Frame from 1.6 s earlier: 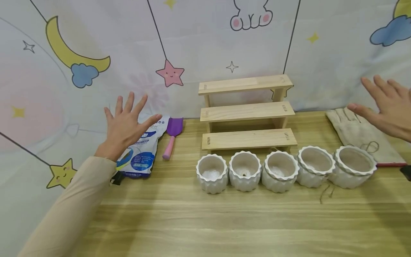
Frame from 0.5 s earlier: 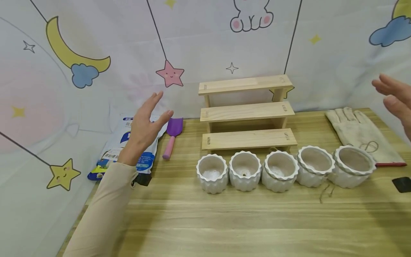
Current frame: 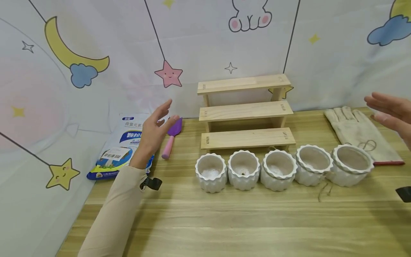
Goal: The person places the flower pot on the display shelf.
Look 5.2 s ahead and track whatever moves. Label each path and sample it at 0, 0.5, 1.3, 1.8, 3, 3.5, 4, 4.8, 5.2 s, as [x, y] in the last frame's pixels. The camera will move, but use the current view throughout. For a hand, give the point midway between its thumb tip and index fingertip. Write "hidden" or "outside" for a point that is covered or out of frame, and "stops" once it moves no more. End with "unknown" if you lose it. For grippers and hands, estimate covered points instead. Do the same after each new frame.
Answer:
white ribbed flower pot with twine: [351, 166] [351, 166] [351, 166] [351, 166] [350, 165] [350, 164] [357, 159] [340, 129] [313, 113]
left hand: [172, 109] [183, 121] [192, 131] [195, 135] [200, 138] stops
right hand: [367, 105] [354, 128] [352, 146] [353, 153] [347, 156] [346, 157] [355, 150] [339, 120] [315, 106]

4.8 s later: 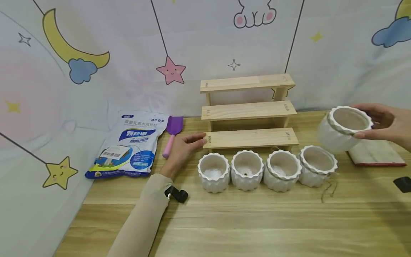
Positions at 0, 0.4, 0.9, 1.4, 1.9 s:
white ribbed flower pot with twine: [344, 129] [318, 113] [292, 96] [264, 82] [245, 73]
right hand: [343, 120] [319, 106] [293, 89] [264, 75] [242, 66]

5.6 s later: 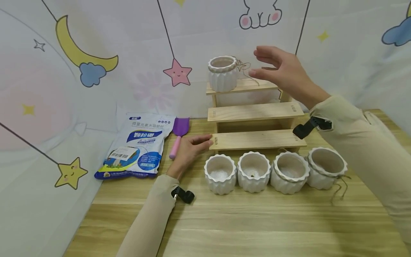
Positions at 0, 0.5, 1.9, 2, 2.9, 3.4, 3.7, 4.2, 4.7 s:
right hand: [249, 62] [277, 82] [317, 140] [318, 142] [323, 156] [323, 157] [323, 158] [322, 157] [324, 153]

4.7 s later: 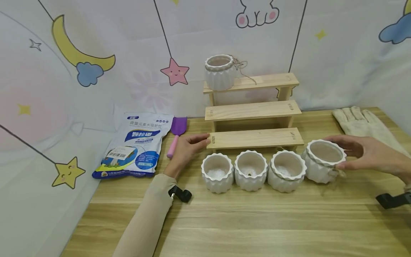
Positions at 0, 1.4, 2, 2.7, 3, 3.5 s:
white ribbed flower pot with twine: [323, 161] [303, 125] [284, 100] [261, 77] [255, 75] [251, 72]
right hand: [322, 152] [306, 117] [287, 92] [261, 68] [255, 66] [250, 62]

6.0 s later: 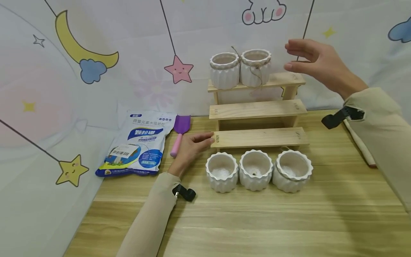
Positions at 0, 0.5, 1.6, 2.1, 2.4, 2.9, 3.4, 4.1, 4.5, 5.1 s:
white ribbed flower pot with twine: [292, 171] [292, 171] [292, 171] [292, 171] [292, 171] [292, 171] [293, 171] [293, 171] [293, 171] [297, 158]
right hand: [283, 57] [292, 86] [295, 145] [294, 157] [292, 160] [292, 162] [291, 163] [289, 164] [290, 163] [296, 150]

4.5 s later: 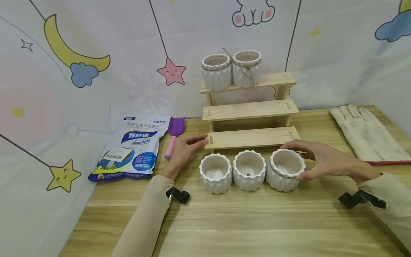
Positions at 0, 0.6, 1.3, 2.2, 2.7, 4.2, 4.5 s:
white ribbed flower pot with twine: [286, 170] [289, 157] [290, 120] [287, 80] [282, 67] [279, 66] [279, 67]
right hand: [283, 162] [288, 149] [290, 111] [286, 70] [283, 58] [278, 57] [278, 57]

